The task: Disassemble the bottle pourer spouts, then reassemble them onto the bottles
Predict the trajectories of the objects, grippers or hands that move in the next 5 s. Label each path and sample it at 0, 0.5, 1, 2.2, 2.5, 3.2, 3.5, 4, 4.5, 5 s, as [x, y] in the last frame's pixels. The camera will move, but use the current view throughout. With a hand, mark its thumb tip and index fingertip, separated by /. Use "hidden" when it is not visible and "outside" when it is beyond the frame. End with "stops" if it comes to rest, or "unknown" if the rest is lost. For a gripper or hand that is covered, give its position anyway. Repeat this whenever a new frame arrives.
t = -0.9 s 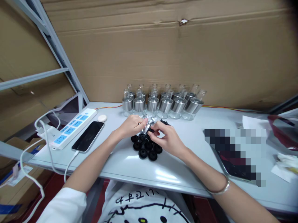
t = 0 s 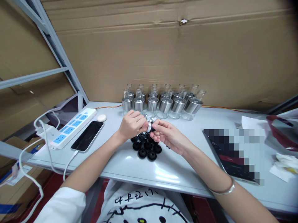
silver pourer spout: [148, 126] [134, 108] [133, 115] [131, 118] hidden hidden hidden hidden hidden hidden
black round pourer stopper: [152, 128] [161, 115] [158, 119] [156, 134] stops
left hand: [148, 122]/[142, 127] [129, 106]/[127, 113] [131, 114]/[128, 119] [136, 125]/[134, 117] [137, 122]/[136, 116] [146, 144]/[146, 120] [146, 144]/[146, 121] [141, 121]/[141, 111] [130, 121]/[131, 115] [131, 123]/[131, 117]
right hand: [150, 124]/[156, 129] [162, 120]/[163, 119] [159, 122]/[158, 119] [161, 135]/[155, 134] [162, 129]/[155, 126] [144, 143]/[149, 120] [144, 140]/[148, 121] [171, 123]/[167, 123] [172, 126]/[170, 128] [172, 128]/[170, 129]

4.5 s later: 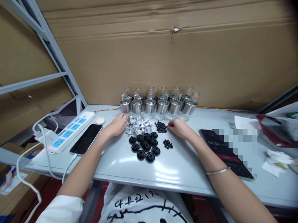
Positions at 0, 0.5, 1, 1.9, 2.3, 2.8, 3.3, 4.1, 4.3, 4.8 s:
left hand: [128, 123]/[130, 117] [130, 125]/[130, 119] [130, 125]/[130, 120] [131, 124]/[130, 120] [130, 124]/[130, 120] [131, 124]/[130, 120] [131, 115]/[128, 119] [133, 120]/[129, 125] [129, 119]/[128, 123] [139, 121]/[140, 122]
right hand: [170, 127]/[168, 129] [170, 129]/[168, 130] [166, 124]/[165, 126] [160, 129]/[157, 127] [160, 132]/[158, 123] [161, 131]/[158, 123] [164, 117]/[168, 118] [171, 116]/[178, 122] [172, 116]/[178, 122] [169, 116]/[175, 121]

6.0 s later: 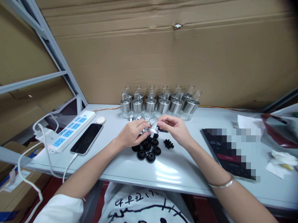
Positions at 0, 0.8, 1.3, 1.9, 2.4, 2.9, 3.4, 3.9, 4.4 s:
small black spout tip cap: hidden hidden hidden hidden [164, 139] [162, 130] [158, 124] stops
right hand: [157, 123]/[158, 125] [156, 125]/[157, 128] [163, 139]/[165, 140] [161, 137]/[164, 139] [162, 140]/[164, 141] [160, 129]/[165, 132] [158, 122]/[161, 126] [160, 124]/[158, 121] [160, 123]/[160, 120]

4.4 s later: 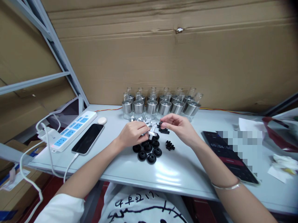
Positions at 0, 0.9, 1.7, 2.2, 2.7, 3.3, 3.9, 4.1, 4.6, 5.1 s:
silver pourer spout: [152, 131] [154, 132] [153, 134] [155, 138] [154, 138] [154, 138] [154, 138] [154, 139] [152, 133] [161, 129]
small black spout tip cap: [159, 126] [159, 127] [159, 126] [161, 130] [160, 130] [160, 130] [160, 130] [161, 131] [159, 127] [167, 122]
left hand: [147, 131]/[148, 132] [149, 132]/[150, 133] [149, 134]/[149, 135] [150, 137]/[151, 138] [147, 138]/[149, 140] [147, 138]/[148, 141] [148, 137]/[149, 140] [148, 138]/[150, 140] [147, 133]/[148, 134] [147, 131]/[148, 130]
right hand: [161, 124]/[161, 122] [159, 130]/[161, 127] [158, 129]/[158, 124] [161, 129]/[153, 130] [159, 131]/[152, 131] [160, 130]/[153, 131] [160, 130]/[154, 131] [160, 131]/[154, 131] [162, 125]/[152, 126] [166, 121]/[158, 123]

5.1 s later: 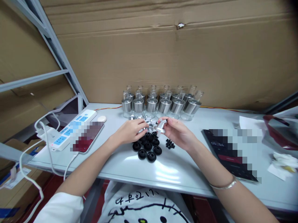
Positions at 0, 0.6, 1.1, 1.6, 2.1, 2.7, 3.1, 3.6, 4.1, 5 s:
black round pourer stopper: [155, 135] [154, 135] [153, 129] [153, 126] [154, 125] [154, 127] [155, 126] [155, 126] [156, 129] [156, 131]
silver pourer spout: [161, 127] [161, 127] [169, 123] [166, 132] [167, 129] [169, 115] [165, 118] [161, 121] [160, 123] [160, 125]
small black spout tip cap: [167, 120] [167, 120] [174, 117] [168, 127] [168, 124] [177, 112] [173, 115] [169, 118] [167, 120] [167, 121]
left hand: [147, 130]/[148, 129] [151, 138]/[150, 137] [151, 133]/[150, 130] [153, 133]/[149, 130] [151, 130]/[152, 128] [150, 131]/[151, 129] [150, 131]/[149, 129] [150, 132]/[150, 128] [152, 135]/[157, 121] [153, 135]/[158, 124]
right hand: [166, 119]/[159, 121] [166, 119]/[159, 121] [173, 115]/[167, 119] [168, 127]/[163, 127] [169, 124]/[164, 125] [177, 108]/[172, 112] [172, 112]/[167, 114] [168, 116]/[163, 117] [167, 117]/[160, 119] [167, 119]/[160, 120]

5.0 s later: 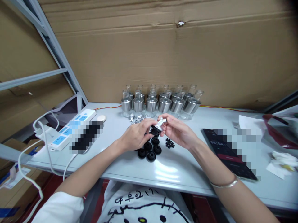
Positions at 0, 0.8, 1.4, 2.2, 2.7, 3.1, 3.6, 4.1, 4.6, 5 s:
black round pourer stopper: [156, 130] [155, 127] [154, 128] [152, 133] [151, 134] [152, 135] [152, 134] [153, 129] [151, 130] [150, 133]
silver pourer spout: [160, 125] [157, 121] [155, 123] [152, 129] [152, 130] [152, 130] [152, 129] [153, 124] [151, 124] [151, 127]
left hand: [153, 134]/[158, 124] [153, 132]/[159, 120] [153, 131]/[149, 127] [149, 138]/[146, 138] [148, 139]/[144, 139] [148, 139]/[144, 140] [149, 137]/[145, 138] [154, 136]/[154, 125] [151, 134]/[152, 128] [148, 134]/[151, 130]
right hand: [166, 119]/[160, 120] [162, 120]/[160, 118] [158, 132]/[156, 126] [156, 138]/[152, 130] [156, 139]/[152, 131] [155, 140]/[154, 133] [154, 141]/[155, 132] [155, 135]/[161, 128] [158, 123]/[156, 124] [170, 127]/[167, 127]

